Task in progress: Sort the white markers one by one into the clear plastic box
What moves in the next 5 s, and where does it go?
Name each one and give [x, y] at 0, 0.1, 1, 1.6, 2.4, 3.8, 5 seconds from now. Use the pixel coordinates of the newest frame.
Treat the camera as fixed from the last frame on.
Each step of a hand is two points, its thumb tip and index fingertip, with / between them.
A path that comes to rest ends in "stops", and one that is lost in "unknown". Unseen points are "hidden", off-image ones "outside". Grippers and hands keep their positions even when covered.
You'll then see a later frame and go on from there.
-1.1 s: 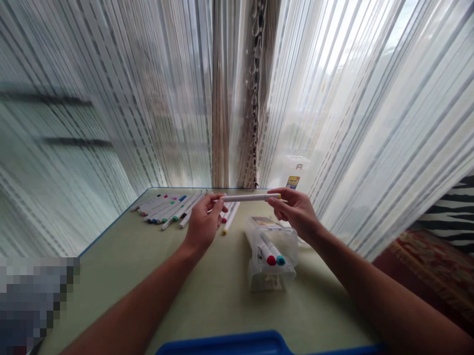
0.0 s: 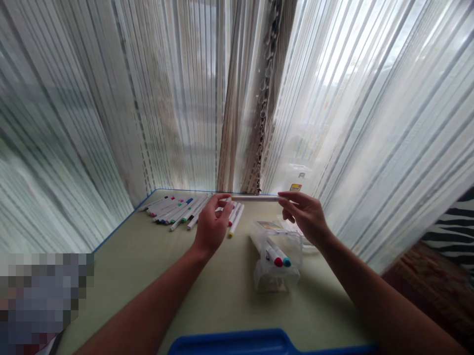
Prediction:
white marker with yellow cap: [257, 198] [264, 194] [285, 225] [311, 263] [288, 254] stops
left hand: [234, 203]/[231, 199] [236, 205]/[235, 201] [247, 220]/[246, 221] [249, 224]/[248, 223] [246, 224]/[247, 223] [236, 217]/[238, 217] [232, 224]/[233, 217]
right hand: [279, 202]/[278, 197] [286, 195]/[284, 193] unknown

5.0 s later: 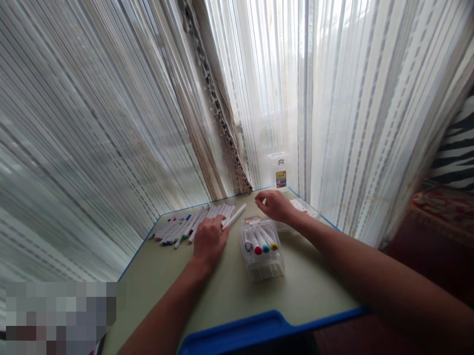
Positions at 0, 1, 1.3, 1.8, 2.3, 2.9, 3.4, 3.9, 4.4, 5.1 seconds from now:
white marker with pale yellow cap: [234, 218] [223, 210] [221, 212] [221, 211] [222, 209] [222, 210] [220, 207] [220, 205] [221, 208] [221, 209]
left hand: [226, 228]/[226, 221] [225, 211]/[228, 211] [226, 211]/[227, 212] [223, 209]/[224, 209] [219, 208]/[223, 208] [227, 212]/[223, 212] [225, 210]/[222, 207] [212, 206]/[218, 202] [222, 208]/[221, 209] [217, 208]/[221, 209]
right hand: [257, 202]/[255, 204] [245, 196]/[249, 200] [242, 204]/[246, 200] [243, 204]/[246, 201] [244, 200]/[246, 198] [244, 200]/[246, 198] [243, 201]/[246, 199] [248, 191]/[245, 191] [245, 197]/[245, 195] [246, 196]/[248, 198]

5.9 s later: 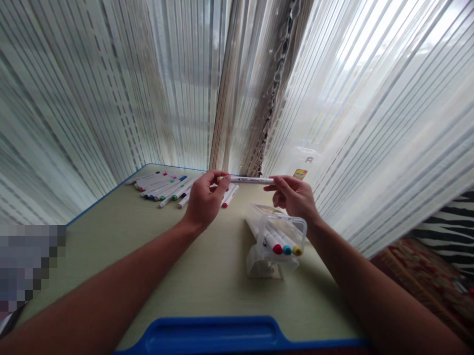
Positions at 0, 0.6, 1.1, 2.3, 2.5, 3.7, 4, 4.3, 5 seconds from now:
right hand: [276, 178]/[269, 181] [265, 189]/[268, 189] [272, 180]/[268, 183] [275, 179]/[270, 179] [275, 179]/[270, 179] [270, 183]/[268, 179] stops

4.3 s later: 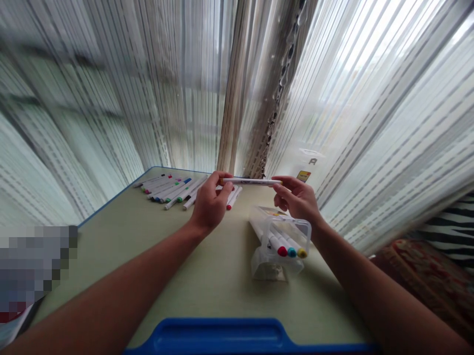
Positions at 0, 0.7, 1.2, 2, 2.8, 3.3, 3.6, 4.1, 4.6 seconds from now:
right hand: [273, 185]/[272, 181] [274, 184]/[272, 181] [273, 185]/[272, 179] [273, 185]/[270, 182] [274, 184]/[271, 181] [274, 184]/[271, 185] [273, 185]/[271, 190] [271, 188]/[271, 188] [279, 181]/[271, 180]

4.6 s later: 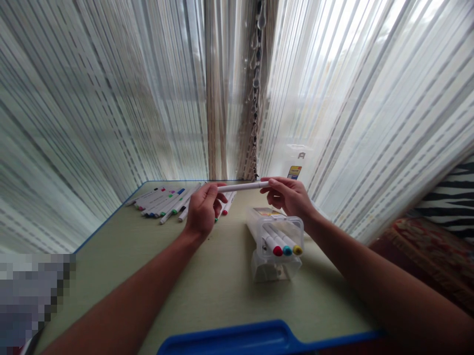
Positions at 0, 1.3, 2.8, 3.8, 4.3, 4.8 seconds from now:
left hand: [219, 184]/[226, 187] [220, 183]/[224, 188] [233, 191]/[224, 190] [218, 187]/[225, 185] [219, 185]/[225, 186] [224, 186]/[226, 188]
right hand: [268, 180]/[261, 180] [264, 183]/[261, 185] [258, 191]/[260, 188] [268, 181]/[262, 180] stops

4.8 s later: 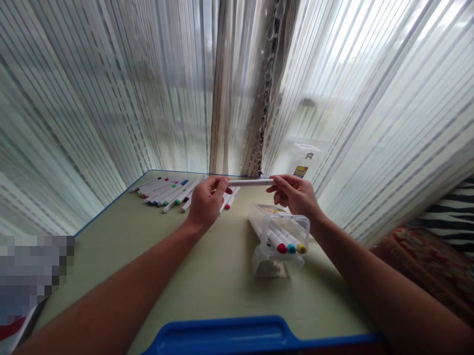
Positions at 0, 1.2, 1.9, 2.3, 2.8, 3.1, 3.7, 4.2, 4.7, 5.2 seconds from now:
left hand: [230, 180]/[232, 183] [242, 189]/[237, 189] [236, 184]/[234, 192] [242, 188]/[234, 188] [239, 185]/[235, 189] [235, 184]/[235, 190] [230, 181]/[234, 182] stops
right hand: [275, 178]/[270, 182] [270, 184]/[269, 183] [271, 182]/[269, 183] [266, 189]/[268, 184] [268, 186]/[268, 184] [270, 184]/[269, 184] [273, 181]/[268, 181] [275, 179]/[267, 179] stops

